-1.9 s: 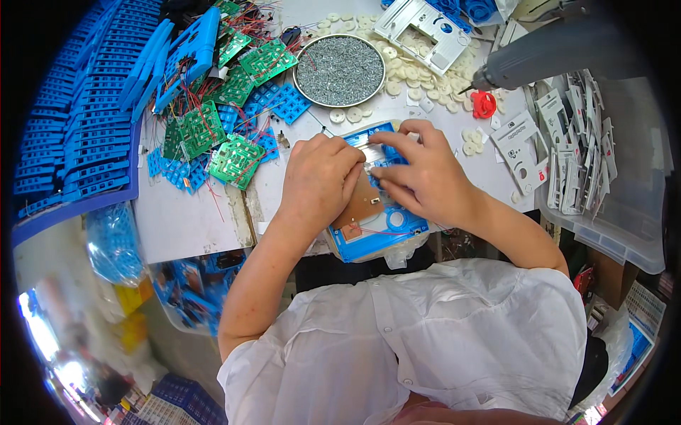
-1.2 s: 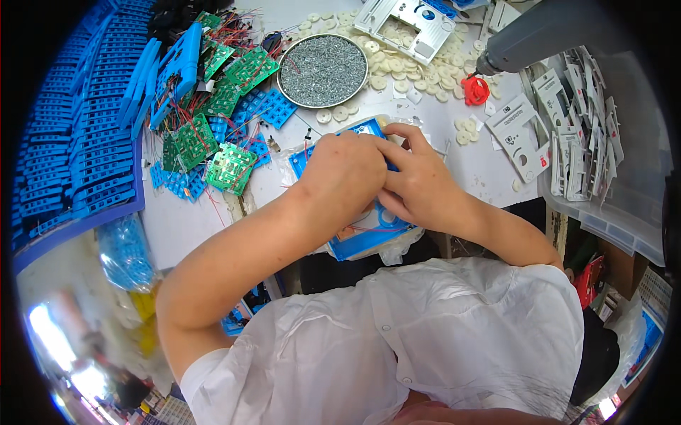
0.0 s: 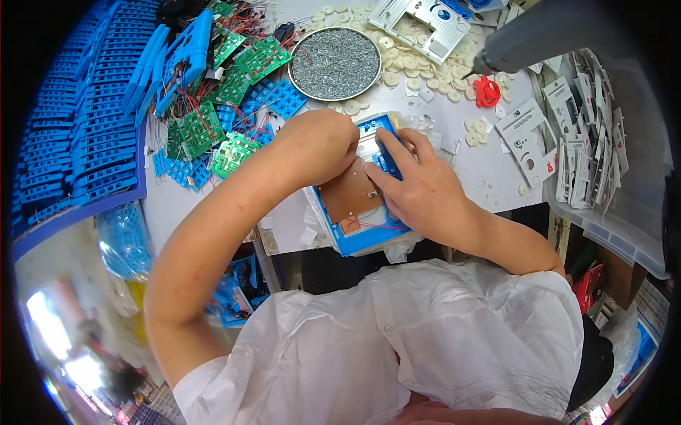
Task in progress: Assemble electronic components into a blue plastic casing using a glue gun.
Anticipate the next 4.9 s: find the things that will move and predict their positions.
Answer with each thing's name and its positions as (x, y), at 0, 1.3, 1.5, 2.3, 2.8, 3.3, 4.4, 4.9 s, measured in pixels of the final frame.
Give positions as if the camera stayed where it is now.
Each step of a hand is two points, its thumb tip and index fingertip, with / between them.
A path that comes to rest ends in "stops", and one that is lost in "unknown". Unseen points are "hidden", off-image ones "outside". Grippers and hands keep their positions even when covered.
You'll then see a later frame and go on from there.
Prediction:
black plastic roller mechanism: hidden hidden hidden hidden hidden hidden (363, 169) (361, 191)
left hand: (346, 156)/(340, 152) (321, 127)/(313, 128) (318, 133)/(310, 137) (341, 176)/(338, 170) (346, 193)/(346, 182) (362, 197)/(361, 186) (331, 187)/(329, 182) (326, 184)/(326, 174)
right hand: (391, 191)/(375, 161) (396, 194)/(379, 163) (396, 194)/(378, 163) (375, 169)/(346, 150) outside outside (410, 181)/(385, 137) (391, 202)/(363, 168)

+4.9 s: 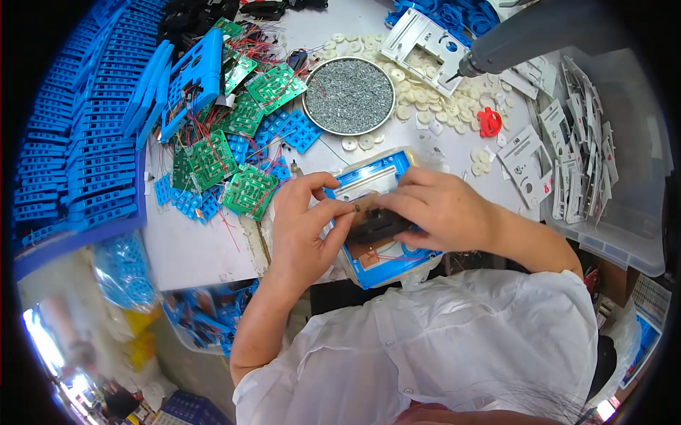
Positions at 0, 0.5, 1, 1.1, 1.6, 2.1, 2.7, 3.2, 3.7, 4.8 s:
black plastic roller mechanism: (380, 224) (372, 223) (364, 223) (364, 223) (365, 226) (362, 227) (361, 230) (363, 230) (367, 223) (367, 223)
gray electric screwdriver: (537, 34) (537, 34) (537, 34) (537, 34) (537, 34) (537, 34) (537, 34) (537, 34) (537, 34) (532, 266)
left hand: (346, 219)/(347, 209) (350, 219)/(351, 213) (343, 218)/(337, 215) (344, 218)/(337, 217) (347, 221)/(343, 220) (347, 214)/(341, 216) (345, 216)/(342, 219) (346, 105)/(336, 104) (367, 118)/(353, 119) (381, 261)/(378, 250)
right hand: (408, 233)/(383, 204) (401, 236)/(375, 200) (395, 239)/(369, 206) (395, 240)/(369, 211) (392, 241)/(369, 218) (393, 241)/(368, 218) (395, 243)/(361, 219) (394, 244)/(364, 205) (527, 62)/(563, 24) (450, 340)/(447, 297)

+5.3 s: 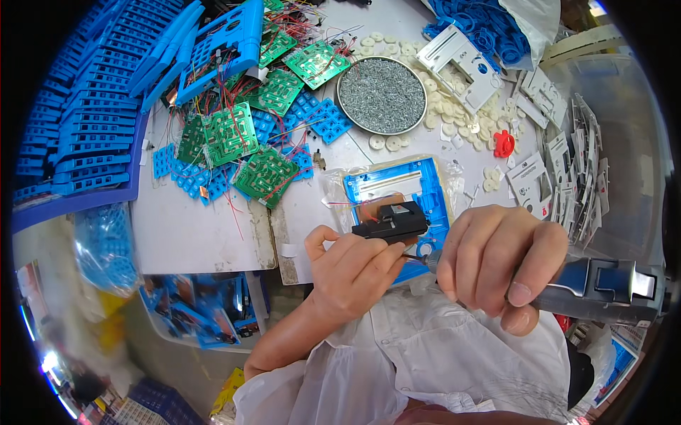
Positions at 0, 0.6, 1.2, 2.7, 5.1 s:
black plastic roller mechanism: (392, 223) (391, 226) (382, 232) (389, 195) (406, 181)
gray electric screwdriver: (559, 282) (535, 242) (523, 245) (620, 110) (582, 153)
left hand: (398, 260)/(398, 250) (379, 252)/(365, 221) (381, 254)/(368, 225) (373, 215)/(361, 188) (399, 142)/(392, 135)
right hand: (499, 336)/(511, 301) (462, 283)/(475, 225) (409, 261)/(424, 223) (415, 213)/(405, 196) (550, 172)/(549, 108)

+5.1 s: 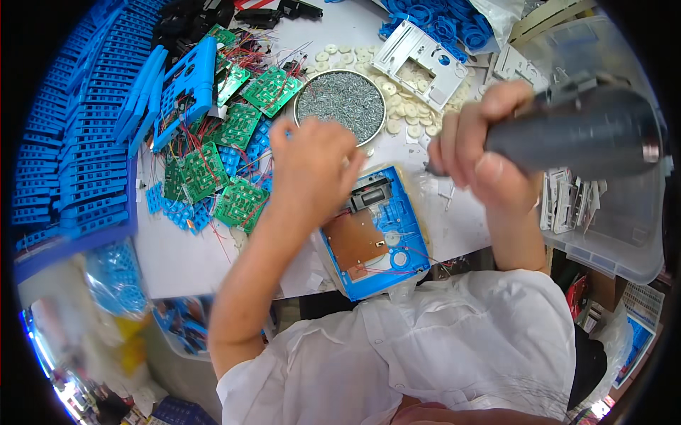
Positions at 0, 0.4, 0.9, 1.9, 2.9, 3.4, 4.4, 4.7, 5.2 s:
blue casing with brown circuit board: (372, 234) (372, 234) (372, 234) (376, 236) (203, 329) hidden hidden hidden hidden
gray electric screwdriver: (559, 136) (537, 218) (514, 155) (533, 40) (515, 65) stops
left hand: (359, 155)/(351, 149) (378, 222)/(379, 217) (371, 211)/(371, 201) (373, 228)/(364, 187) (195, 334)/(193, 348) (219, 294)/(187, 282) (385, 259)/(393, 251) (386, 271)/(396, 250) (385, 294)/(395, 251)
right hand: (490, 173)/(485, 96) (452, 272)/(463, 200) (408, 170)/(427, 135) (473, 50)/(485, 3) (349, 14)/(350, 5) outside (403, 243)/(390, 232) (410, 244)/(390, 226) (507, 158)/(507, 139)

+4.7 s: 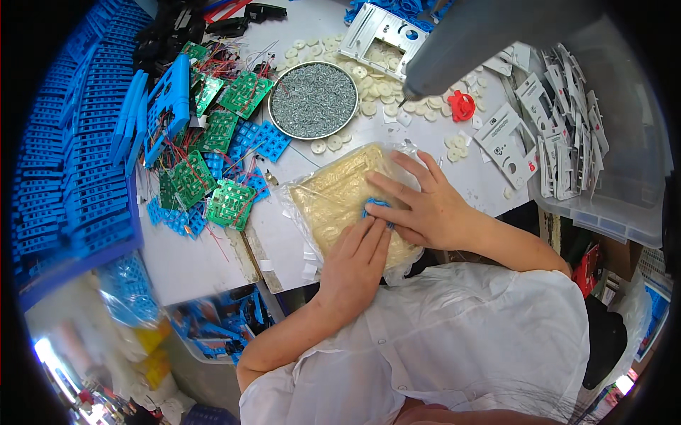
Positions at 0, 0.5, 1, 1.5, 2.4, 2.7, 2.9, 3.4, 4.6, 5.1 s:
blue casing with keypad holes: (167, 108) (167, 108) (167, 108) (174, 109) (281, 189) (302, 181) (275, 184) (290, 223) (298, 243) (313, 225)
white printed faceplate: hidden hidden hidden hidden (345, 193) (311, 181) (300, 191) (302, 242) (304, 259) (312, 240)
left hand: (380, 254)/(387, 232) (383, 278)/(387, 234) (390, 279)/(391, 234) (158, 138)/(155, 154) (210, 261)/(236, 210) (277, 252)/(259, 201) (267, 257)/(244, 205) (284, 288)/(243, 237) (258, 279)/(244, 248) (298, 278)/(260, 236)
right hand: (402, 225)/(376, 209) (492, 123)/(489, 105) (506, 37)/(509, 25) (549, 88)/(551, 75) (352, 261)/(342, 248) (285, 249)/(243, 256) (363, 162)/(361, 102) (356, 237)/(357, 225) (353, 263)/(340, 201) (364, 245)/(351, 181)

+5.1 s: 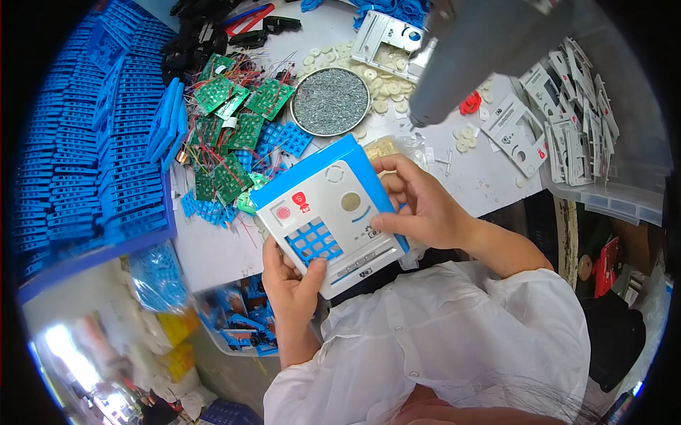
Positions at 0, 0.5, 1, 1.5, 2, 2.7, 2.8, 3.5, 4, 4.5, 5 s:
blue casing with keypad holes: (330, 210) (331, 199) (347, 189) (336, 178) (376, 214) (371, 206) stops
white printed faceplate: (330, 225) (329, 210) (344, 193) (337, 202) (370, 200) (362, 193) (364, 191) (359, 184) stops
small white plastic disc: hidden hidden hidden hidden hidden hidden hidden hidden (401, 224) (394, 234) (391, 209)
left hand: (317, 259)/(283, 222) (321, 265)/(288, 208) (303, 256)/(309, 213) (272, 226)/(288, 202) (333, 223)/(321, 198) (330, 209)/(305, 180) (337, 212)/(319, 179) (372, 243)/(378, 213) (387, 242)/(387, 238) (392, 246)/(394, 239) (377, 235)/(385, 214)
right hand: (375, 227)/(363, 170) (381, 224)/(362, 163) (384, 197)/(364, 166) (404, 223)/(384, 177) (416, 217)/(415, 157) (412, 199)/(391, 175) (413, 201)/(390, 175) (400, 108)/(400, 101) (411, 212)/(406, 203) (404, 237)/(411, 230) (400, 211)/(408, 209)

